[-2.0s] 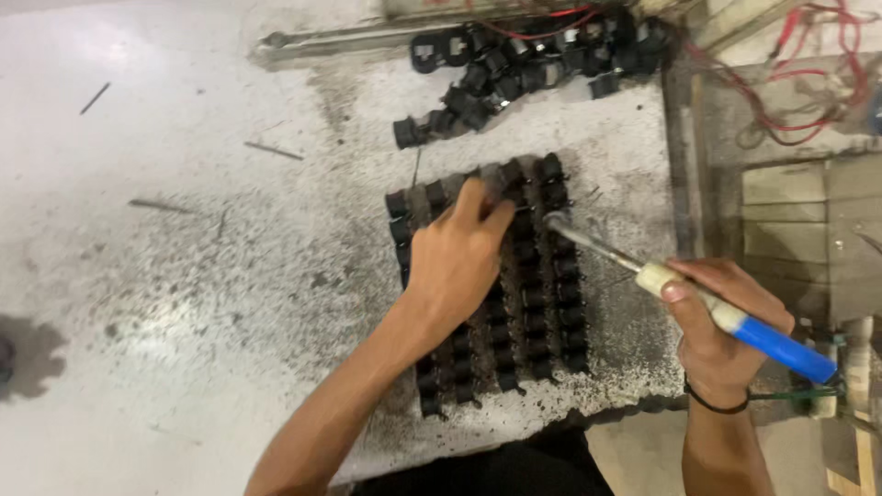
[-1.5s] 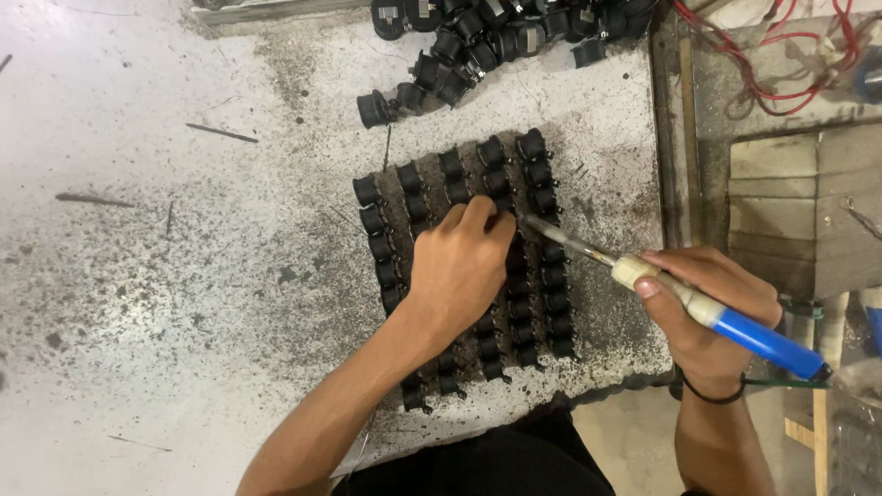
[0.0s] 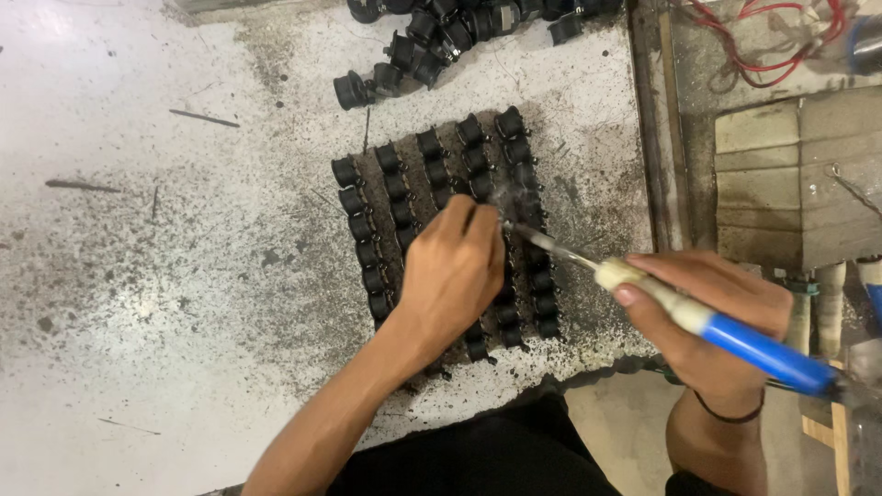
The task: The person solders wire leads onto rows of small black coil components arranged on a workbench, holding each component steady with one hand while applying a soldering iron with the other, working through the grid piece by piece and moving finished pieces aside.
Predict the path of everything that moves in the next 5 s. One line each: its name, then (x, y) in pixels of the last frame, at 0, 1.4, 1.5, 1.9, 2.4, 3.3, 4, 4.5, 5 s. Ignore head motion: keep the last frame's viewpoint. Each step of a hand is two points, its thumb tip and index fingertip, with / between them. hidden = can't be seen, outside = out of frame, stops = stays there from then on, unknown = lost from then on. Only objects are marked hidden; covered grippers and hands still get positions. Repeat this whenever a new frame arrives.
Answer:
soldering iron with blue and cream handle: (671, 302) (694, 344) (667, 351) (661, 369) (692, 378) (675, 416) (652, 445) (672, 442) (660, 468)
left hand: (485, 227)/(485, 221) (465, 272)/(481, 256) (452, 291)/(473, 258) (487, 298)/(505, 276) (474, 290)/(481, 268) (498, 316)/(507, 296) (495, 348)/(511, 326) (487, 373)/(505, 345) (508, 368)/(516, 351)
right hand: (628, 291)/(637, 265) (652, 319)/(664, 297) (643, 338)/(649, 315) (631, 351)/(645, 331) (648, 354)/(664, 330) (624, 401)/(640, 373) (598, 437)/(608, 439) (654, 433)/(665, 408) (629, 444)/(650, 417)

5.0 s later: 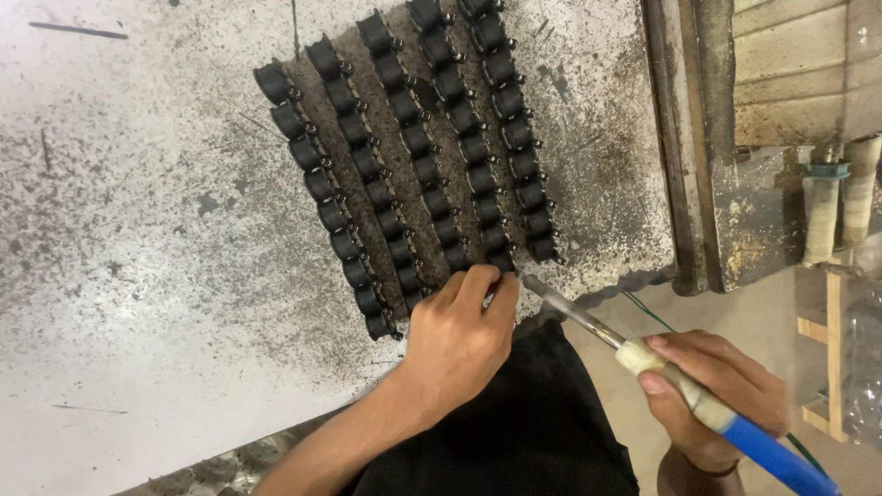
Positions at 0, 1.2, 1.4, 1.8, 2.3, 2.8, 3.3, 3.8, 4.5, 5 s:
soldering iron with blue and cream handle: (678, 386) (642, 400) (633, 394) (629, 398) (593, 418) (631, 370) (626, 365) (635, 377) (586, 355) (647, 318)
left hand: (500, 298)/(507, 278) (445, 317)/(452, 295) (447, 326)/(458, 299) (448, 326)/(456, 301) (464, 318)/(466, 299) (435, 303)/(438, 272) (444, 296)/(445, 276) (428, 307)/(440, 270) (437, 276)/(445, 247) (381, 260)/(393, 221)
right hand: (641, 364)/(665, 332) (619, 392)/(636, 359) (612, 383)/(630, 350) (603, 389)/(626, 353) (570, 393)/(589, 361) (609, 361)/(626, 333) (596, 352)/(618, 324) (592, 361)/(602, 331) (546, 358)/(546, 350) (611, 304)/(616, 281)

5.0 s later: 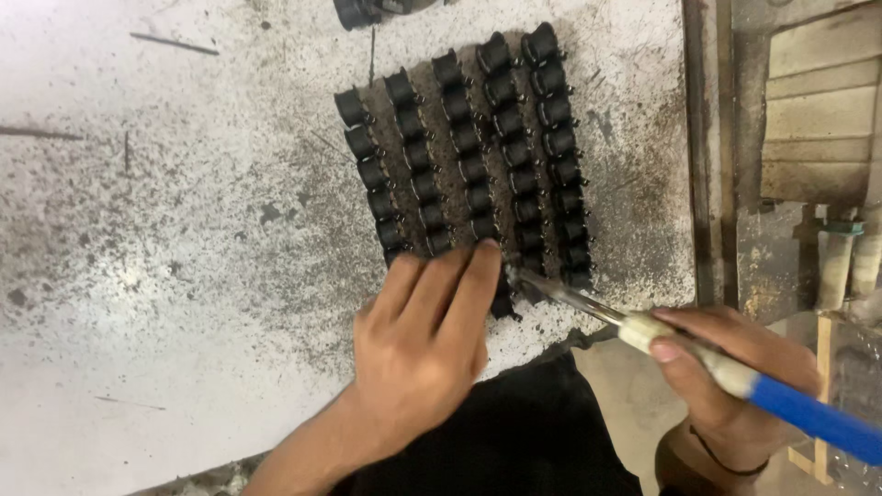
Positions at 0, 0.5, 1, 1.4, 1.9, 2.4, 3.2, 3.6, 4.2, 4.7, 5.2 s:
soldering iron with blue and cream handle: (696, 357) (662, 334) (691, 310) (663, 298) (649, 311) (634, 332) (643, 264) (688, 248) (656, 225) (634, 224) (661, 182)
left hand: (457, 284)/(477, 251) (466, 275)/(484, 239) (455, 257)/(473, 227) (463, 246)/(479, 210) (459, 240)/(470, 216) (482, 251)/(484, 221) (456, 220)/(471, 186) (451, 228)/(464, 199) (442, 185)/(455, 158) (456, 189)/(463, 161) (421, 130)/(441, 76)
right hand: (663, 340)/(666, 319) (632, 319)/(651, 300) (661, 299)/(670, 274) (638, 283)/(653, 259) (609, 293)/(640, 261) (586, 302)/(612, 268) (606, 247)/(627, 223) (639, 223)/(647, 196) (627, 210)/(645, 187) (578, 208)/(599, 171) (637, 172)/(644, 150)

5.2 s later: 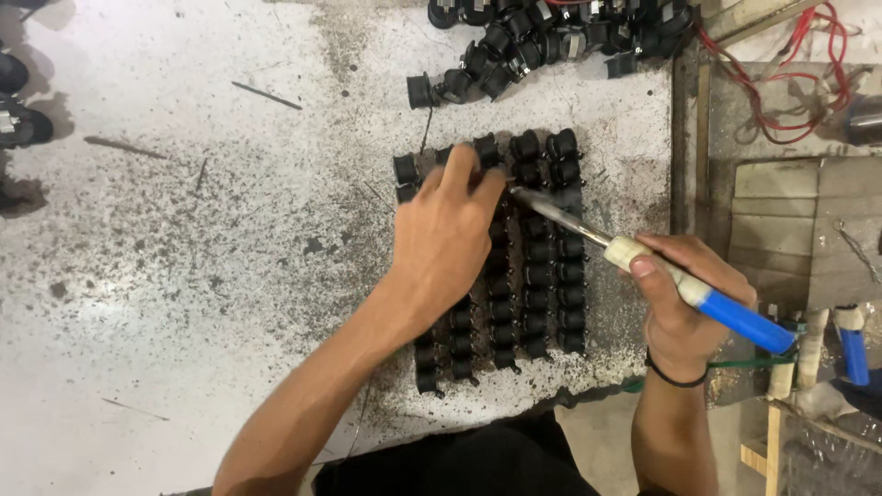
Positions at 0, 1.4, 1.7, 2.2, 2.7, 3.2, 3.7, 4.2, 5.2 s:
soldering iron with blue and cream handle: (657, 270) (651, 227) (646, 223) (670, 222) (650, 261) (647, 263) (654, 253) (653, 255) (603, 238)
thin silver solder wire: (361, 417) (363, 413) (364, 414) (361, 428) (361, 422) (361, 424) (362, 425) (361, 426) (340, 418)
left hand: (475, 201)/(500, 165) (470, 193)/(480, 173) (473, 191)/(486, 168) (468, 177)/(481, 155) (477, 220)/(481, 204) (475, 214)/(482, 193) (478, 205)/(487, 194) (478, 204)/(485, 195) (424, 202)/(430, 186)
right hand: (640, 260)/(645, 243) (621, 214)/(632, 199) (613, 209)/(625, 192) (629, 206)/(641, 189) (619, 246)/(635, 229) (610, 247)/(624, 226) (615, 236)/(629, 219) (616, 239)/(628, 223) (576, 220)/(584, 202)

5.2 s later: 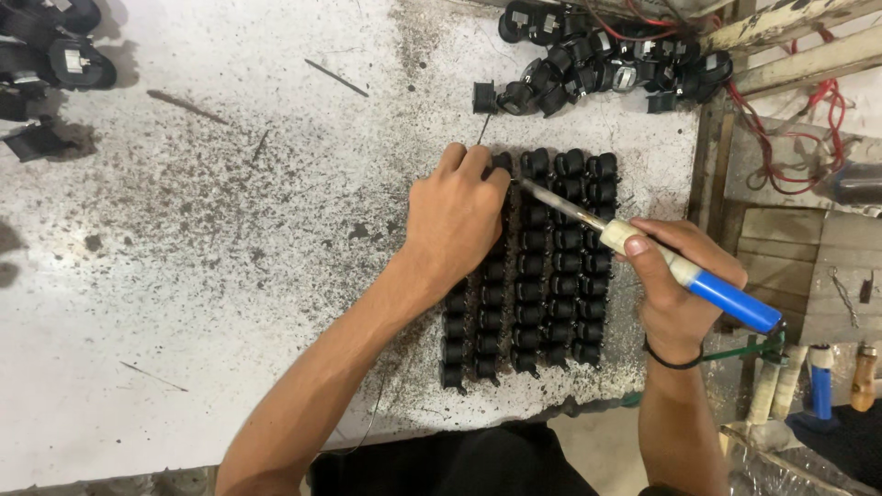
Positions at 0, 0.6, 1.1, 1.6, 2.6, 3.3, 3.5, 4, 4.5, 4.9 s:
soldering iron with blue and cream handle: (656, 256) (654, 252) (654, 298) (646, 291) (639, 328) (640, 359) (635, 357) (632, 366) (638, 391) (628, 395)
left hand: (480, 203)/(489, 188) (496, 206)/(505, 180) (478, 238)/(492, 207) (488, 230)/(499, 213) (483, 258)/(501, 228) (481, 283)/(492, 261) (483, 287)/(496, 263) (494, 286)/(503, 270) (485, 307)/(497, 287) (488, 312)/(503, 291)
right hand: (634, 237)/(640, 221) (623, 229)/(636, 218) (630, 281)/(640, 268) (618, 269)/(632, 255) (609, 308)/(626, 286) (621, 347)/(631, 331) (611, 338)/(626, 320) (603, 345)/(622, 323) (619, 376)/(631, 353) (601, 376)/(621, 352)

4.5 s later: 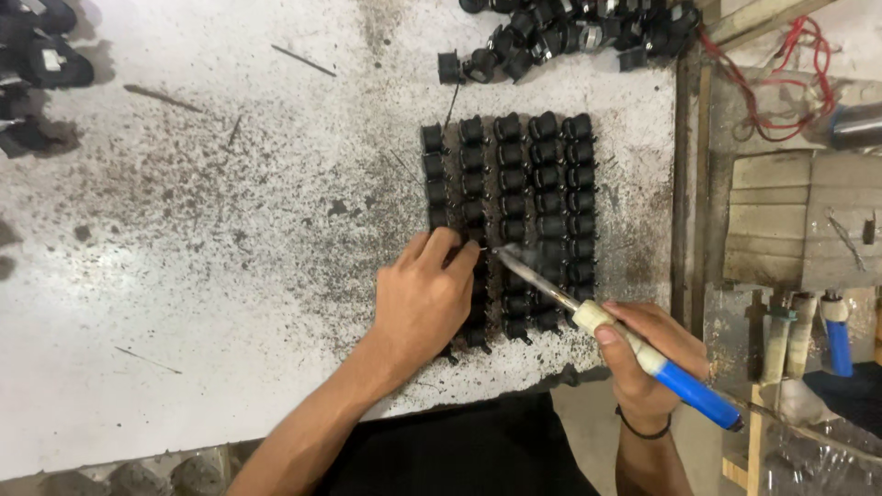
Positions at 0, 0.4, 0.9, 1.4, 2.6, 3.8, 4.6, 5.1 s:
soldering iron with blue and cream handle: (622, 339) (609, 340) (635, 345) (657, 357) (619, 372) (618, 399) (587, 410) (619, 413)
thin silver solder wire: hidden hidden hidden hidden (323, 371) (362, 359) (365, 372) (482, 309)
left hand: (462, 267)/(472, 247) (466, 273)/(479, 251) (465, 268)/(469, 254) (431, 284)/(447, 263) (465, 294)/(482, 275) (456, 315)/(474, 283) (470, 324)/(486, 295) (450, 330)/(470, 299)
right hand: (601, 325)/(613, 303) (580, 324)/(599, 299) (606, 336)/(617, 309) (651, 370)/(647, 332) (592, 358)/(605, 333) (612, 392)/(620, 366) (563, 409)/(579, 377) (606, 401)/(619, 373)

